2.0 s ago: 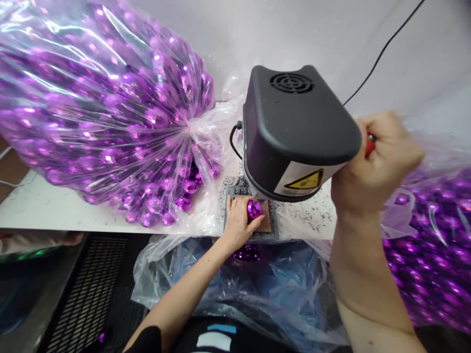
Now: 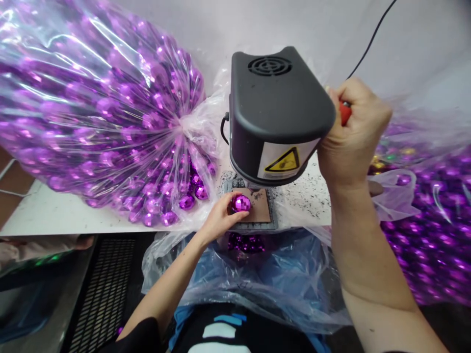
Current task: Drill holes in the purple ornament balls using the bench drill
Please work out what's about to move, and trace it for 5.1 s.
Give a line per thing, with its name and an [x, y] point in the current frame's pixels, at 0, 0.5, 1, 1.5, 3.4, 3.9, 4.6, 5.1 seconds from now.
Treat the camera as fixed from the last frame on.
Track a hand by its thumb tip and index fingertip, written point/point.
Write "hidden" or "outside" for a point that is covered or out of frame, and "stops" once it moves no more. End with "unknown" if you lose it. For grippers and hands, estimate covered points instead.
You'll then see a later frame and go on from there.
drill feed lever with red handle: [344, 113] [344, 114] [348, 112] [352, 125] hidden [350, 111] [352, 112] [346, 114]
purple ornament ball: [241, 205] [247, 203] [252, 201] [252, 202] [252, 202] [253, 249] hidden hidden
purple ornament ball: hidden hidden hidden hidden hidden hidden [194, 193] [235, 204]
left hand: [247, 212]/[244, 194] [256, 206]/[249, 194] [259, 204]/[251, 196] [259, 204]/[254, 196] [260, 205]/[255, 195] [255, 262]/[261, 235] [203, 202]/[198, 180] [239, 200]/[236, 195]
right hand: [318, 85]/[329, 119] [322, 82]/[326, 118] [319, 90]/[324, 116] [329, 105]/[324, 126] unknown

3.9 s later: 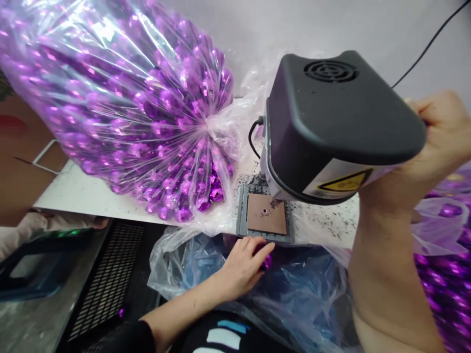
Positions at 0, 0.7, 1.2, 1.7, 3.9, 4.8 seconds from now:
drill feed lever with red handle: [425, 127] [425, 129] [416, 130] [418, 130] [361, 252] [437, 154]
purple ornament ball: hidden [212, 193] [251, 209] [266, 208] [264, 217] [265, 214]
left hand: [266, 274]/[276, 247] [220, 203]/[217, 180] [256, 207]/[252, 200] [270, 215]/[266, 199] [278, 217]/[271, 203] [273, 221]/[267, 204]
right hand: [406, 96]/[386, 136] [394, 99]/[384, 132] [390, 101]/[383, 132] [404, 93]/[386, 132] [324, 229]/[323, 236] [439, 114]/[393, 151]

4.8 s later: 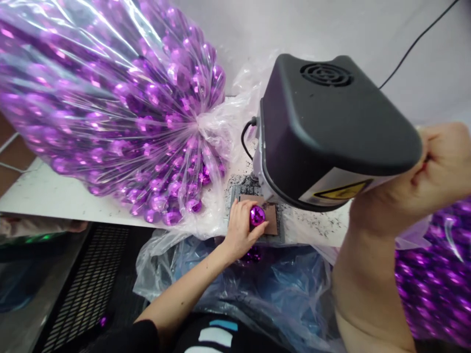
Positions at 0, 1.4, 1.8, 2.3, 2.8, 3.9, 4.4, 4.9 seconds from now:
drill feed lever with red handle: [422, 162] [410, 136] [407, 137] [409, 137] [408, 138] hidden [346, 249] [322, 238]
purple ornament ball: hidden [218, 208] [246, 210] [253, 208] [260, 207] stops
left hand: [265, 222]/[259, 206] [213, 205]/[220, 193] [253, 218]/[248, 199] [261, 217]/[256, 199] [270, 216]/[262, 203] stops
right hand: [427, 124]/[381, 157] [389, 104]/[374, 138] [390, 103]/[378, 141] [408, 96]/[377, 140] [405, 98]/[382, 144] unknown

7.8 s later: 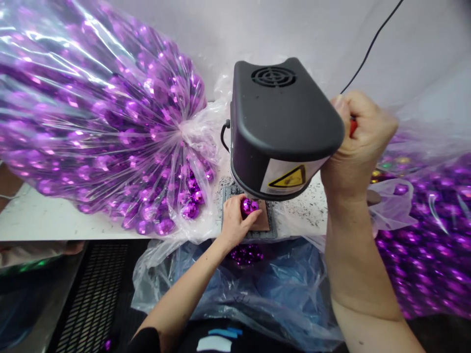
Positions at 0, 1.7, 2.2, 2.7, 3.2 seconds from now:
drill feed lever with red handle: [353, 126] [318, 219] [316, 222] [307, 224] [348, 121]
purple ornament ball: [249, 207] [248, 213] [248, 211] [250, 208] [244, 221]
left hand: [257, 210]/[249, 199] [258, 212]/[253, 202] [257, 211]/[254, 203] [259, 212]/[254, 201] [251, 226]/[246, 212]
right hand: [340, 90]/[342, 135] [317, 210]/[310, 216] [310, 217]/[305, 216] [299, 216]/[295, 216] [362, 115]/[338, 125]

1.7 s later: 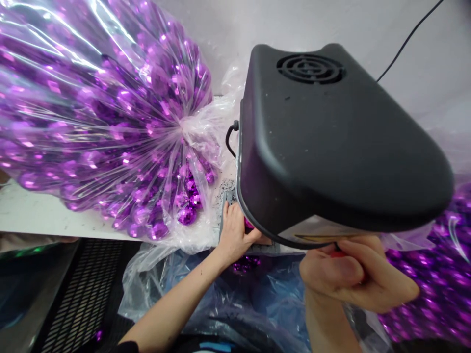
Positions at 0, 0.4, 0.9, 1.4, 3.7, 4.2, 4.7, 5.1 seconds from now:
drill feed lever with red handle: [339, 256] [334, 257] [321, 254] [406, 141] hidden hidden hidden [412, 147]
purple ornament ball: [249, 224] [249, 222] [252, 218] [244, 235] hidden hidden hidden hidden
purple ornament ball: hidden hidden hidden hidden hidden [208, 231] [223, 233] [236, 223]
left hand: [260, 224]/[255, 211] [259, 223]/[256, 212] [261, 224]/[257, 211] [253, 243]/[247, 225] [201, 200]/[207, 190] [199, 229]/[215, 213] [216, 214]/[236, 227] [237, 222]/[237, 209]
right hand: [346, 254]/[328, 250] [332, 257]/[321, 247] [313, 246]/[307, 242] [438, 135]/[382, 141] unknown

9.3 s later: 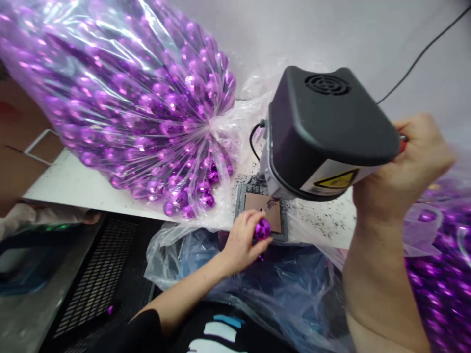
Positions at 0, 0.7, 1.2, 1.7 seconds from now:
drill feed lever with red handle: [402, 144] [408, 139] [402, 136] [394, 138]
purple ornament ball: hidden [204, 189] [230, 204] [253, 211]
left hand: [268, 238]/[266, 216] [210, 205]/[211, 195] [226, 198]/[232, 191] [261, 215]/[257, 199]
right hand: [364, 121]/[358, 137] [376, 116]/[360, 133] [369, 115]/[357, 132] [368, 112]/[367, 137]

